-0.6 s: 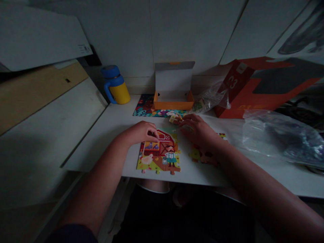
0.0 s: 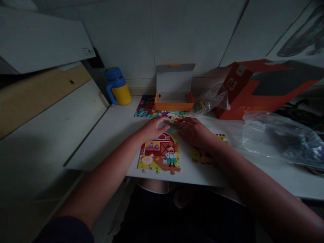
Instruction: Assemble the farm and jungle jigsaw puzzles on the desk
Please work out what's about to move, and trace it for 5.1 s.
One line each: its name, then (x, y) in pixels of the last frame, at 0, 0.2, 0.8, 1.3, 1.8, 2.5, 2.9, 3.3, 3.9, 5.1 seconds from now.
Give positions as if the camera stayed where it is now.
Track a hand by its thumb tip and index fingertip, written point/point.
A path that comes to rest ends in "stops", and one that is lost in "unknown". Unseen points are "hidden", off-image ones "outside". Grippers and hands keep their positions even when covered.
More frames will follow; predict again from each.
fence corner puzzle piece: hidden hidden hidden hidden hidden (178, 120) (189, 121) (189, 164) (185, 168) (202, 171)
left hand: (169, 127)/(171, 122) (169, 128)/(173, 123) (170, 129)/(172, 125) (171, 129)/(173, 124) (171, 129)/(174, 123) (171, 130)/(173, 124) (168, 128)/(169, 126) (166, 129)/(167, 130) (167, 132)/(166, 133) (167, 133)/(165, 133)
right hand: (181, 132)/(177, 130) (181, 132)/(177, 130) (181, 131)/(177, 128) (180, 132)/(176, 128) (180, 133)/(173, 128) (191, 122)/(185, 119) (196, 120)/(193, 118) (202, 168)/(192, 163) (202, 186)/(188, 173) (218, 192)/(209, 179)

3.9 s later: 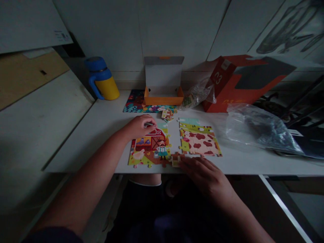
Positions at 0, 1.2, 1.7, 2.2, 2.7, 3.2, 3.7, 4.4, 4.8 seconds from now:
fence corner puzzle piece: (176, 161) (191, 162) (217, 162) (217, 162) (216, 161) (216, 161) (216, 161) (224, 163) (218, 169)
brown fence puzzle piece: hidden hidden hidden hidden hidden (167, 114) (166, 112) (184, 156) (198, 165)
left hand: (157, 127)/(156, 128) (157, 127)/(155, 128) (158, 128)/(155, 128) (157, 128)/(155, 128) (157, 127)/(156, 129) (163, 120)/(163, 113) (165, 120)/(164, 114) (191, 164)/(180, 153) (204, 183)/(198, 168)
right hand: (191, 175)/(178, 165) (205, 179)/(197, 168) (228, 177)/(221, 168) (230, 176)/(222, 169) (226, 173)/(214, 161) (225, 171)/(215, 159) (225, 172)/(217, 162) (226, 177)/(222, 169) (213, 173)/(208, 162)

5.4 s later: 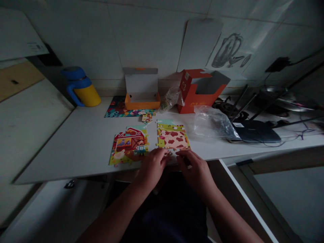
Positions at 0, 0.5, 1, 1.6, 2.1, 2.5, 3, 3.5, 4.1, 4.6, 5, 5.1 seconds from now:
fence corner puzzle piece: (182, 157) (185, 153) (189, 154) (189, 154) (186, 153) stops
brown fence puzzle piece: (168, 155) (177, 156) (179, 155) (178, 156) (177, 154) (174, 155) stops
fence and grass puzzle piece: hidden hidden hidden hidden hidden (147, 118) (144, 116) (152, 137) (163, 153) (166, 154) stops
left hand: (169, 158)/(170, 154) (174, 165)/(176, 151) (175, 162)/(177, 151) (176, 159)/(178, 152) (174, 157)/(177, 152) (146, 124)/(147, 118) (144, 123)/(143, 116) (155, 143)/(148, 134) (163, 162)/(164, 151) (166, 161)/(169, 153) stops
right hand: (180, 157)/(177, 154) (183, 155)/(183, 159) (190, 153)/(188, 152) (185, 160)/(179, 152) stops

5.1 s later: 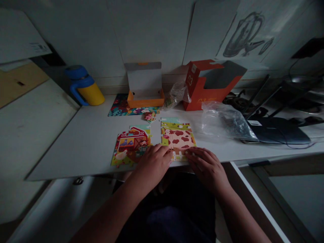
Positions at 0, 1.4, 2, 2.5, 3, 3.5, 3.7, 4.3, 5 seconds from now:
barn and farmer puzzle section: (132, 145) (136, 147) (141, 148) (141, 147) (142, 144) stops
small stack of loose puzzle pieces: (150, 117) (150, 117) (150, 117) (150, 117) (150, 117) (150, 117) (150, 117) (151, 119) (114, 123)
left hand: (170, 161)/(174, 154) (142, 170)/(144, 152) (147, 172)/(149, 156) (143, 166)/(150, 154) (145, 160)/(150, 148) (146, 160)/(150, 148) (147, 139)/(150, 133) (149, 123)/(155, 122) (117, 126)/(120, 121)
right hand: (192, 162)/(186, 155) (185, 165)/(180, 153) (184, 167)/(180, 158) (186, 167)/(181, 158) stops

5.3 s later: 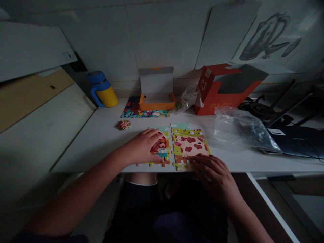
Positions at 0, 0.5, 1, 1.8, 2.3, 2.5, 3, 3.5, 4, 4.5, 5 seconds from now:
left hand: (161, 158)/(163, 137) (166, 160)/(165, 138) (166, 157)/(167, 137) (165, 125)/(164, 124) (165, 125)/(164, 124) (165, 125)/(164, 124) (166, 126)/(166, 125) (165, 133)/(166, 128) (169, 162)/(171, 151) stops
right hand: (198, 171)/(192, 164) (198, 171)/(192, 163) (198, 171)/(192, 164) (173, 157)/(170, 155) (172, 160)/(167, 155) (172, 160)/(167, 155) (174, 160)/(170, 157) (182, 161)/(180, 158) (183, 170)/(181, 160) (183, 169)/(181, 160) (182, 149)/(178, 147)

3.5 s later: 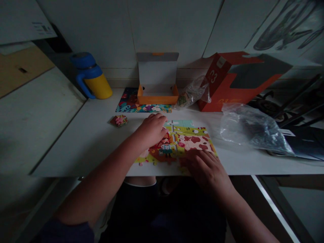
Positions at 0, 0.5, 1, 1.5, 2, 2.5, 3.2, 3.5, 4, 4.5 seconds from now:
left hand: (167, 131)/(168, 125) (172, 164)/(174, 152) (172, 163)/(176, 153) (171, 163)/(174, 153) (172, 164)/(175, 152) (172, 164)/(172, 152) (174, 164)/(174, 152) (174, 164)/(174, 152) (173, 164)/(175, 154) (166, 148)/(170, 141)
right hand: (187, 163)/(184, 161) (187, 173)/(186, 163) (188, 173)/(185, 162) (186, 150)/(181, 148) (175, 141)/(174, 139) (174, 144)/(173, 137) (177, 143)/(175, 140) (176, 144)/(175, 140) (176, 144)/(175, 140) (187, 122)/(183, 122)

